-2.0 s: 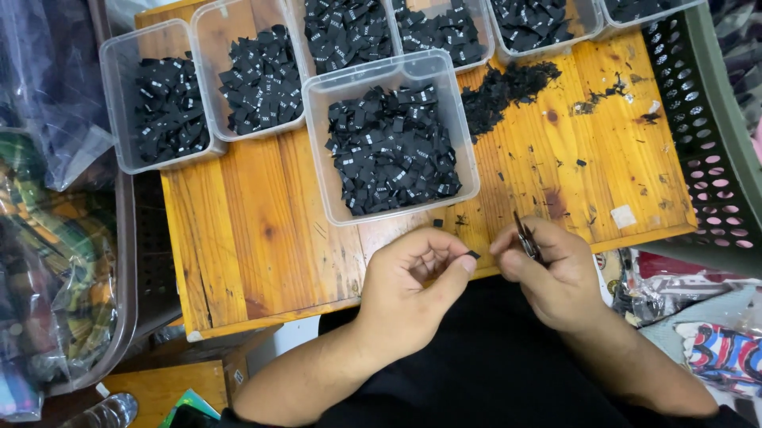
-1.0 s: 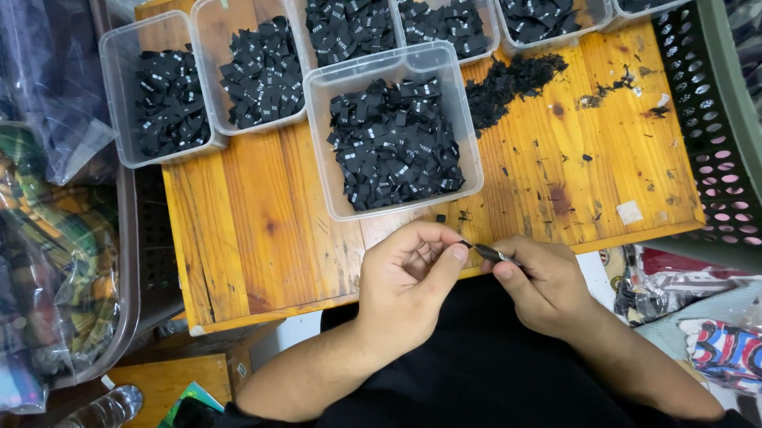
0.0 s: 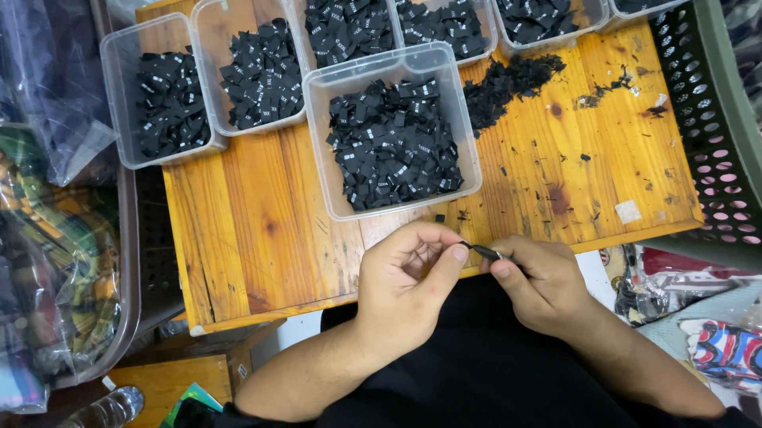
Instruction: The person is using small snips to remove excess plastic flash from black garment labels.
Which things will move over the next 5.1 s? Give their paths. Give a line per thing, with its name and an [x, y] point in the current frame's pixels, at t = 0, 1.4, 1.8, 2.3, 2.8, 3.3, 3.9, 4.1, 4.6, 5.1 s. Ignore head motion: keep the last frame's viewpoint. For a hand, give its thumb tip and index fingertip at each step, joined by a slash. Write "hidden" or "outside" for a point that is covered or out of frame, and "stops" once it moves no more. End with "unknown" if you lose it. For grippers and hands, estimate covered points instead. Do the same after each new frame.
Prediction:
small metal thread snips: [494, 254] [537, 223] [541, 219] [545, 217] [710, 14] outside [555, 102] [559, 109] [516, 192] [522, 195]
small black garment label: [466, 245] [487, 243] [489, 238] [492, 236] [641, 23] hidden hidden hidden hidden hidden
small black garment label: hidden hidden hidden hidden hidden hidden hidden hidden [441, 185] [468, 192]
left hand: [462, 249]/[463, 243] [460, 257]/[479, 236] [460, 258]/[479, 240] [465, 259]/[483, 242] [456, 254]/[470, 243] [388, 183]/[396, 166] [401, 151]/[416, 154] [420, 147]/[424, 152] [446, 188]/[454, 182] [464, 205]/[467, 193]
right hand: [496, 265]/[483, 266] [503, 234]/[500, 242] [506, 229]/[502, 237] [510, 227]/[505, 238] [662, 19]/[667, 40] outside [525, 103]/[527, 67] [526, 114]/[527, 77] [487, 185]/[483, 162] [493, 187]/[487, 169]

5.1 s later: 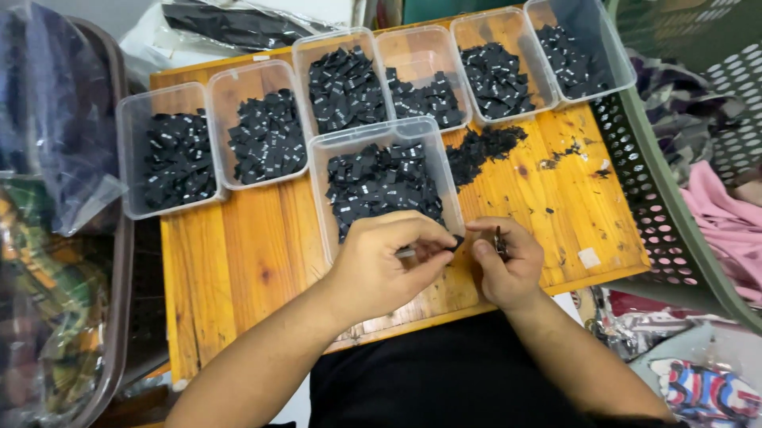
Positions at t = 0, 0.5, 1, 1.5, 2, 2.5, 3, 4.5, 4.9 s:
small metal thread snips: [500, 244] [508, 259] [500, 271] [504, 263] [485, 283] [483, 285] [481, 286] [488, 276] [480, 280]
small black garment label: [456, 243] [475, 257] [468, 308] [468, 272] [472, 262] [480, 269] stops
left hand: [453, 254]/[456, 243] [468, 261]/[472, 258] [460, 305]/[473, 295] [460, 279]/[466, 269] [468, 265]/[470, 246] [482, 271]/[480, 254] [479, 269]/[477, 253] [478, 270]/[476, 255] [472, 270]/[475, 256]
right hand: [475, 237]/[469, 221] [525, 263]/[486, 256] [514, 275]/[483, 278] [518, 267]/[484, 270] [496, 291]/[469, 301] [493, 292]/[472, 304] [489, 289]/[471, 302] [498, 278]/[476, 297] [489, 283]/[468, 296]

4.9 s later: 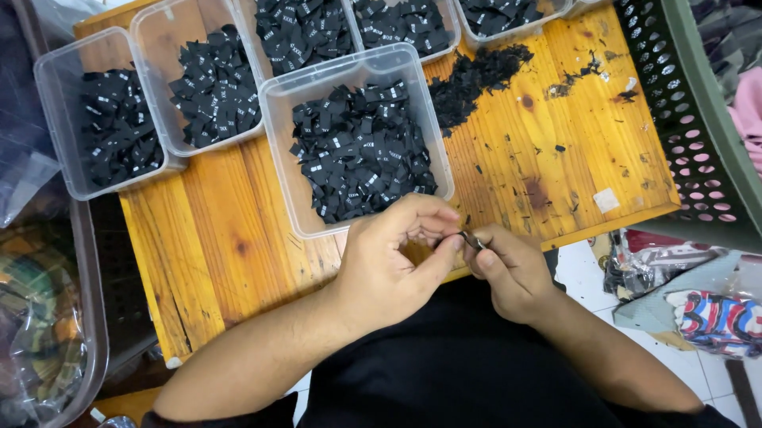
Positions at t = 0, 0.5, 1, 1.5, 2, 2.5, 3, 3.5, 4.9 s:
small metal thread snips: [474, 240] [471, 243] [492, 236] [524, 242] [529, 241] [525, 244] [514, 237] [490, 188] [545, 160]
small black garment label: [461, 234] [461, 235] [465, 233] [489, 225] [478, 242] [481, 242] [456, 251] [398, 191] [394, 188]
left hand: [458, 234]/[460, 219] [455, 236]/[447, 219] [461, 234]/[460, 229] [464, 258]/[490, 213] [467, 258]/[488, 226] [465, 258]/[484, 219] [457, 254]/[456, 246] [393, 193]/[373, 197] [389, 192]/[388, 174]
right hand: [483, 244]/[461, 258] [478, 244]/[459, 260] [498, 237]/[467, 243] [498, 255]/[485, 224] [495, 248]/[495, 254] [487, 253]/[492, 254] [492, 245]/[483, 240] [482, 190]/[461, 202] [533, 168]/[520, 179]

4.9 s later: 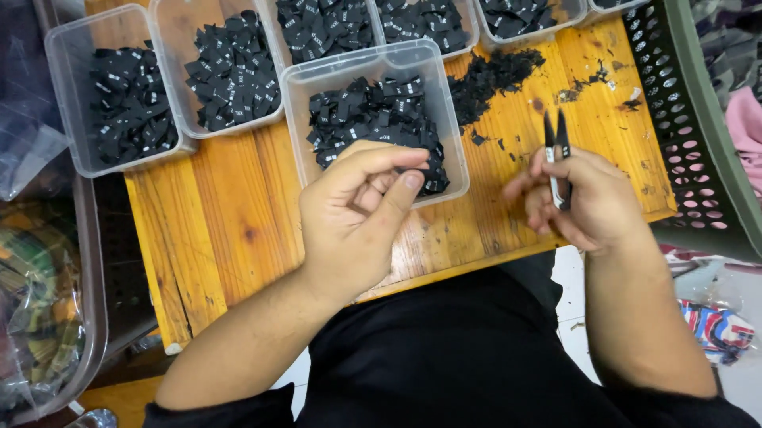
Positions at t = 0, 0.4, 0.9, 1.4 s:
small metal thread snips: [557, 158] [527, 115] [517, 149] [614, 111]
small black garment label: [424, 172] [446, 182] [467, 194] [477, 206]
left hand: [418, 176]/[420, 158] [434, 186]/[442, 172] [458, 205]/[465, 189] [466, 215]/[471, 201]
right hand: [544, 166]/[532, 175] [520, 125]/[506, 142] [515, 159]/[506, 174] [607, 122]/[610, 150]

